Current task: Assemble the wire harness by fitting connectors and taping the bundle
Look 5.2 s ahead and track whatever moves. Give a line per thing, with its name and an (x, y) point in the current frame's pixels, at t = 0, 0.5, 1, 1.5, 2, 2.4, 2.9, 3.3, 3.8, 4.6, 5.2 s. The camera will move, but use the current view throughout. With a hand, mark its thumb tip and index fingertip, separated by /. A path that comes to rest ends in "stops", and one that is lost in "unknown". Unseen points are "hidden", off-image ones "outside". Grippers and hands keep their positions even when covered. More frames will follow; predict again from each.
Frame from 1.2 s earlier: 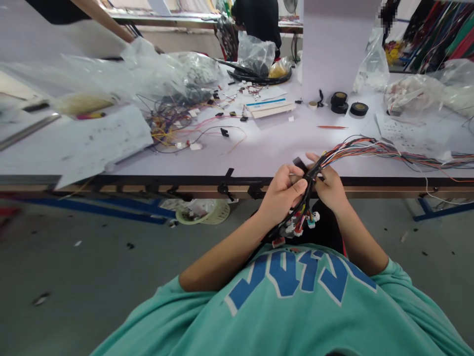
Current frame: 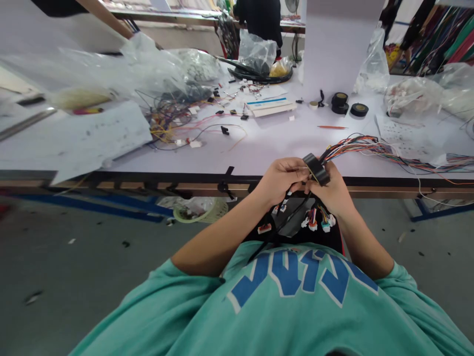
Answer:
multicolored wire harness with connectors: (313, 184) (318, 176) (318, 174) (316, 172) (316, 172) (312, 175) (314, 176) (312, 183) (309, 186) (306, 182) (310, 177)
black tape roll: (316, 169) (306, 186) (313, 192) (307, 174) (301, 160) (296, 165) (305, 188) (303, 206) (295, 206) (299, 171) (303, 161)
left hand: (316, 174)/(308, 176) (309, 167)/(310, 170) (320, 177)/(315, 174) (303, 177)/(308, 171) (302, 177)/(300, 175) (310, 181)/(304, 169) (302, 184)/(304, 177) (311, 191)/(310, 188) (302, 194)/(301, 197) (294, 188)/(297, 188) (310, 180)/(298, 183)
right hand: (305, 184)/(310, 166) (315, 180)/(307, 174) (318, 183)/(310, 173) (299, 188)/(305, 170) (302, 188)/(307, 169) (305, 187)/(308, 169) (311, 183)/(307, 172) (313, 193)/(298, 171) (296, 208)/(288, 175) (310, 199)/(300, 177) (305, 177)/(301, 178)

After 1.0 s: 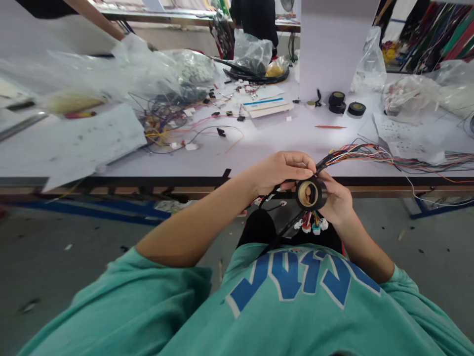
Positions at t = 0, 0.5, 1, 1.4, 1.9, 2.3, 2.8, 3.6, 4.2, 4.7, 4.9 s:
multicolored wire harness with connectors: (315, 175) (313, 173) (314, 173) (310, 176) (311, 178) (309, 184) (307, 187) (304, 183) (308, 178) (308, 187) (307, 187)
black tape roll: (311, 194) (304, 175) (299, 161) (293, 166) (303, 190) (301, 208) (293, 208) (297, 173) (300, 162) (310, 173) (318, 180)
left hand: (317, 179)/(312, 175) (300, 178)/(305, 172) (299, 178)/(298, 176) (308, 182)/(302, 171) (300, 186)/(301, 179) (309, 193)/(308, 190) (300, 196)/(299, 199) (292, 189)/(295, 190) (308, 182)/(296, 185) (309, 183)/(305, 188) (305, 182)/(305, 187)
right hand: (315, 184)/(307, 175) (297, 190)/(302, 172) (300, 189)/(305, 170) (302, 189)/(305, 170) (308, 185)/(305, 173) (311, 196)/(295, 172) (294, 210)/(286, 176) (308, 200)/(298, 179) (303, 179)/(299, 179) (317, 186)/(322, 164) (315, 188)/(312, 172)

